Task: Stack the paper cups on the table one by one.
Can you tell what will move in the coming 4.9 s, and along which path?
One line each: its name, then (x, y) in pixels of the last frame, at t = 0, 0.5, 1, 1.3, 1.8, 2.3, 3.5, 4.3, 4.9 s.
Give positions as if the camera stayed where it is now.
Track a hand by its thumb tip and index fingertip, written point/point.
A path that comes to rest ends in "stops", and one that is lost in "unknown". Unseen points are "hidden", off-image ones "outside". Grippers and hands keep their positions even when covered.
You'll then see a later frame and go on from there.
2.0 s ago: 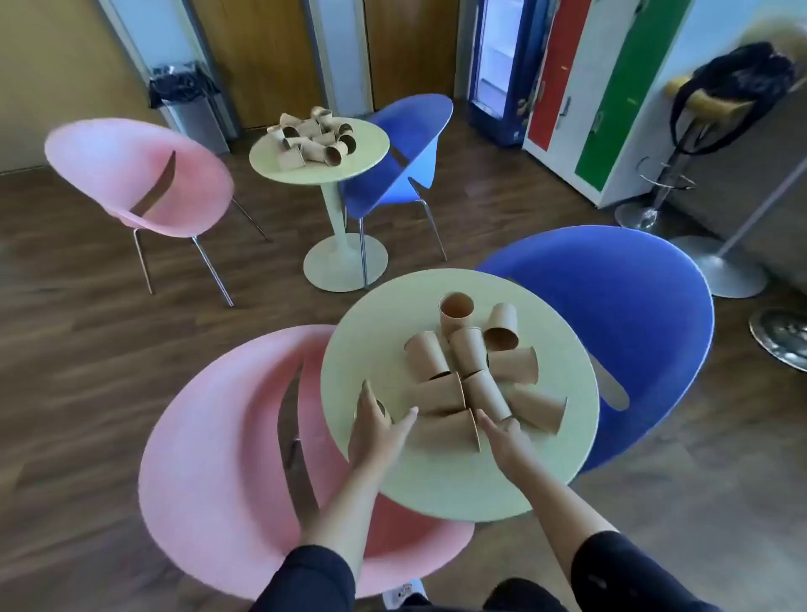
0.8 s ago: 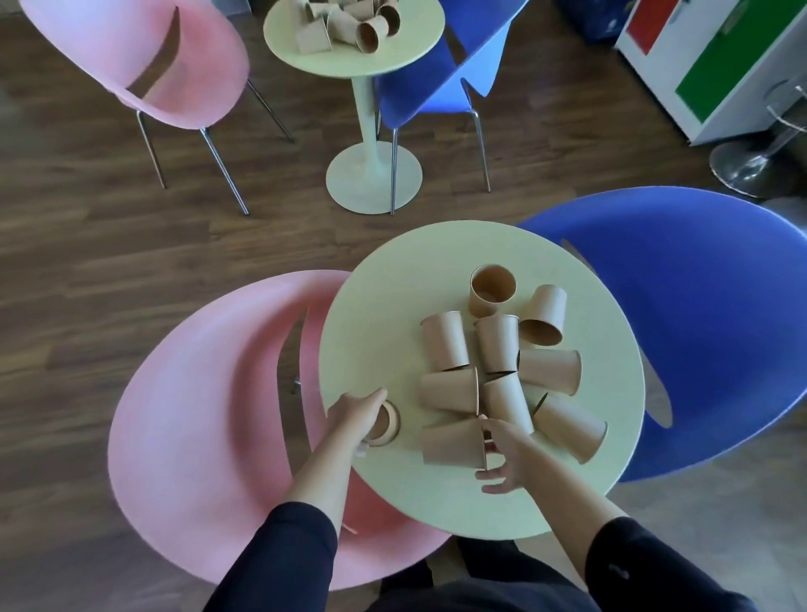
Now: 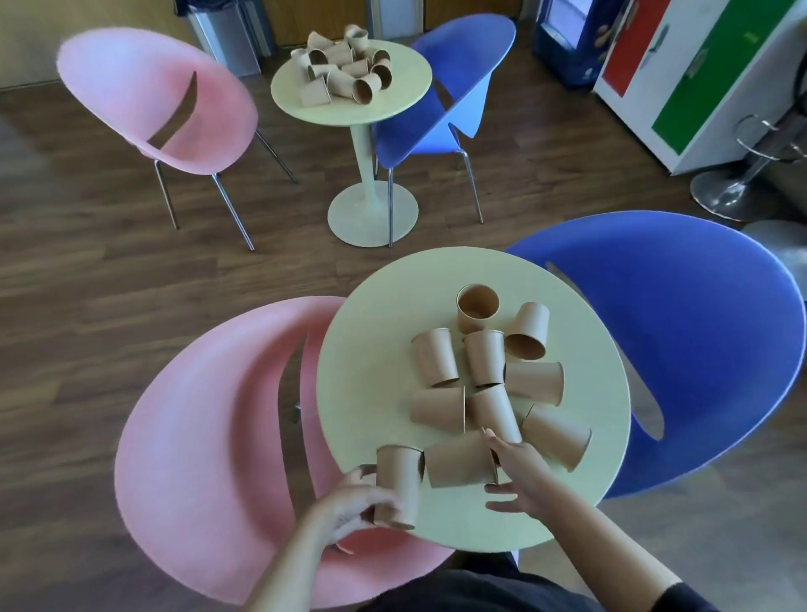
brown paper cup: (398, 486) (433, 449) (439, 449) (431, 454) (432, 457) (433, 456) (441, 449) (426, 456) (428, 456)
brown paper cup: (460, 461) (501, 438) (494, 415) (459, 423) (440, 439) (438, 444) hidden hidden hidden
brown paper cup: (556, 435) (556, 435) (556, 435) (556, 435) (556, 435) (556, 435) (576, 444) (448, 447) (437, 445)
left hand: (402, 513)/(389, 477) (453, 489)/(427, 440) (466, 482)/(411, 416) (465, 484)/(424, 425) (457, 472)/(437, 428) (459, 476)/(431, 429) (465, 481)/(420, 429) (454, 476)/(422, 430) (457, 476)/(423, 429)
right hand: (484, 428)/(487, 446) (535, 420)/(524, 434) (530, 401)/(519, 412) (468, 429)/(481, 452) (447, 461)/(446, 409) (447, 460)/(450, 407) (576, 467)/(598, 435) (436, 477)/(442, 400) (437, 457)/(438, 399)

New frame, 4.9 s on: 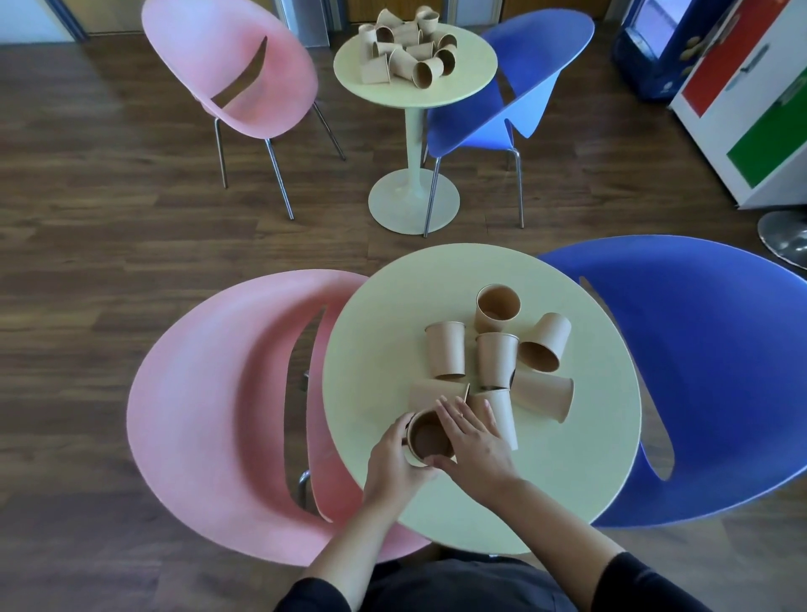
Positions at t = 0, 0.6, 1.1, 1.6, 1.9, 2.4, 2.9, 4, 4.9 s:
brown paper cup: (419, 444) (431, 441) (431, 439) (432, 439) (430, 439) (420, 450) (426, 448) (435, 438) (435, 439)
brown paper cup: (497, 416) (488, 414) (493, 423) (508, 427) (483, 409) (437, 433) (436, 438) hidden hidden
left hand: (444, 470)/(419, 417) (448, 471)/(415, 416) (452, 466)/(397, 405) (455, 468)/(421, 421) (456, 469)/(425, 423) (443, 461)/(426, 426) (450, 468)/(421, 422) (463, 459)/(428, 418) (461, 460)/(430, 418)
right hand: (426, 447)/(439, 391) (476, 412)/(500, 384) (487, 425)/(508, 388) (494, 433)/(529, 393) (460, 437)/(507, 378) (429, 461)/(447, 394) (440, 456)/(447, 405) (567, 408)/(558, 413) (577, 395)/(568, 392)

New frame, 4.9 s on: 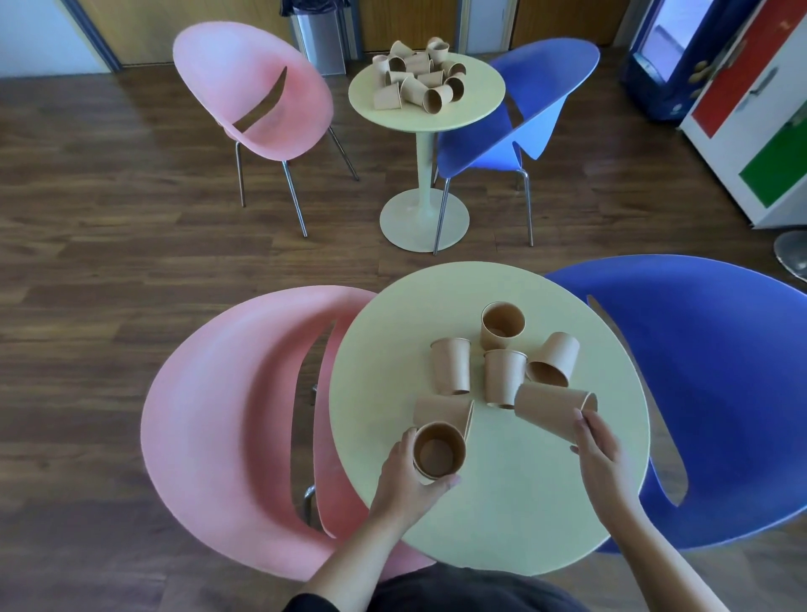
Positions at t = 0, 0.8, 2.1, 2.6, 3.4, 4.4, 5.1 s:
brown paper cup: (438, 454) (433, 459) (438, 453) (439, 452) (474, 467) (509, 442) (516, 448)
brown paper cup: (555, 411) (453, 435) hidden hidden hidden hidden hidden
brown paper cup: (555, 360) (555, 360) (600, 367) (589, 367) (594, 385) (555, 436) (531, 436)
left hand: (463, 476)/(433, 434) (460, 479)/(433, 438) (464, 478)/(429, 434) (465, 477)/(431, 432) (496, 501)/(470, 450) (532, 459)/(518, 422) (542, 474)/(517, 423)
right hand: (579, 414)/(570, 410) (461, 459)/(465, 472) (583, 369)/(614, 388) (575, 380)/(599, 390) (579, 402)/(603, 401) (517, 452)/(538, 386) (531, 412)/(551, 374)

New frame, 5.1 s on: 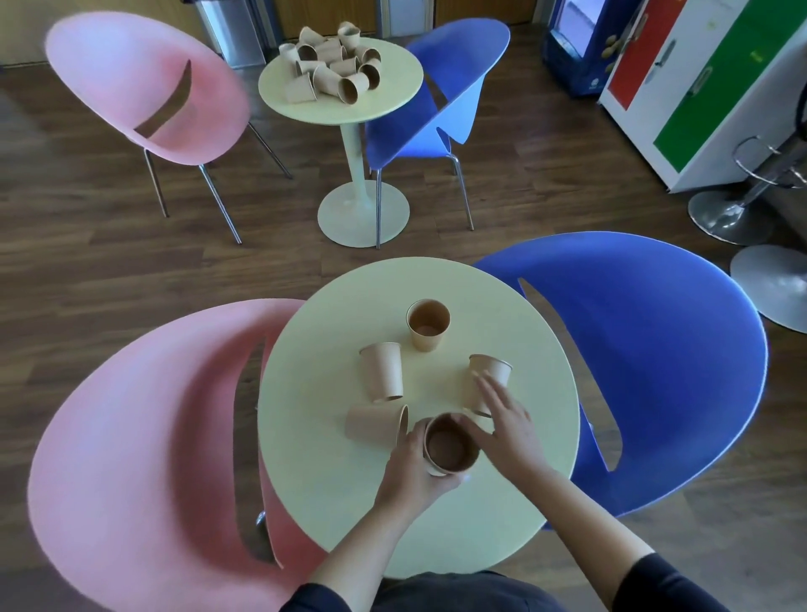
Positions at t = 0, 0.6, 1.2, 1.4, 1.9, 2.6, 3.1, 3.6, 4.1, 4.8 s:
brown paper cup: (445, 452) (449, 448) (450, 447) (449, 447) (444, 456) (410, 471) (342, 482) (339, 479) (337, 486) (327, 485)
brown paper cup: (487, 381) (478, 377) (490, 362) (487, 368) (458, 439) (406, 473) hidden hidden hidden hidden
brown paper cup: (377, 424) (377, 424) (377, 424) (377, 424) (377, 424) (377, 424) (372, 425) (384, 426) (338, 463) (332, 476)
left hand: (471, 475)/(445, 425) (470, 476)/(440, 425) (472, 477)/(444, 423) (474, 480)/(447, 426) (459, 475)/(452, 422) (426, 501)/(414, 444) (361, 512)/(342, 456) (357, 507)/(338, 452) stops
right hand: (454, 415)/(473, 371) (466, 376)/(500, 369) (483, 363)/(524, 338) (479, 375)/(528, 334) (443, 475)/(471, 404) (429, 435)/(431, 411) (368, 454)/(380, 402) (386, 451)/(400, 404) (330, 496)/(330, 420) (306, 505)/(310, 440)

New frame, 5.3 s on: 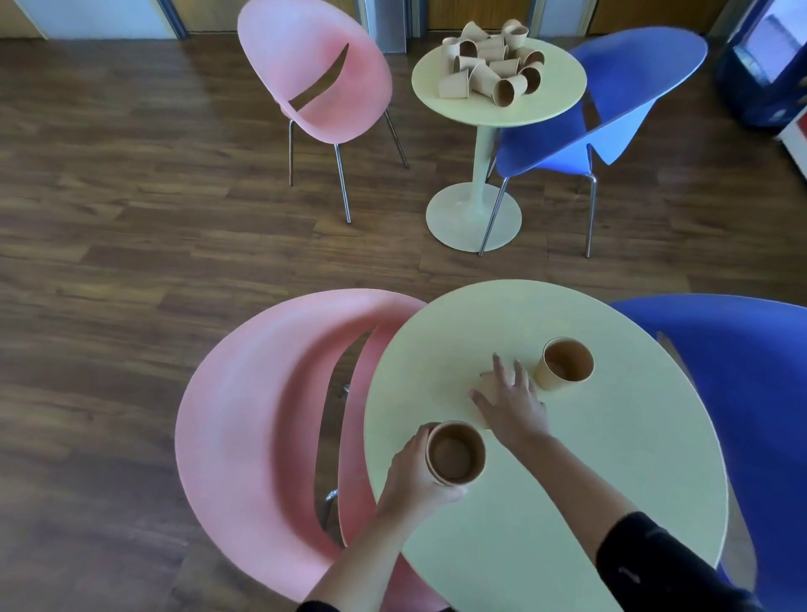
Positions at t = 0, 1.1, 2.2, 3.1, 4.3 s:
brown paper cup: (453, 457) (453, 449) (464, 434) (510, 399) (499, 418)
brown paper cup: (497, 391) (470, 392) (465, 427) hidden hidden
brown paper cup: (564, 365) (564, 365) (564, 365) (563, 360) (513, 400)
left hand: (470, 489)/(450, 432) (479, 481)/(455, 424) (484, 469)/(463, 412) (531, 428)/(503, 378) (514, 442)/(504, 395)
right hand: (473, 386)/(497, 352) (462, 419)/(464, 360) (488, 435)/(512, 386) (548, 372)/(579, 344) (501, 423)/(529, 367)

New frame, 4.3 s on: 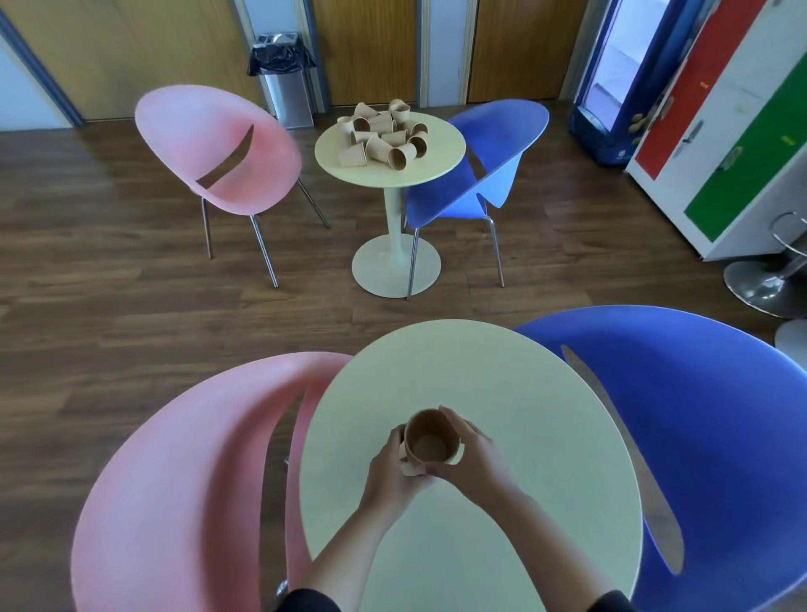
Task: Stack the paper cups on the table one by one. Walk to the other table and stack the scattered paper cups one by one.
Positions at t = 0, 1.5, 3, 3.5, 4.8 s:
brown paper cup: (419, 459) (485, 488) hidden hidden hidden
left hand: (439, 479)/(423, 435) (498, 372)/(454, 307) outside unknown
right hand: (421, 463)/(441, 403) (518, 365)/(543, 314) outside unknown

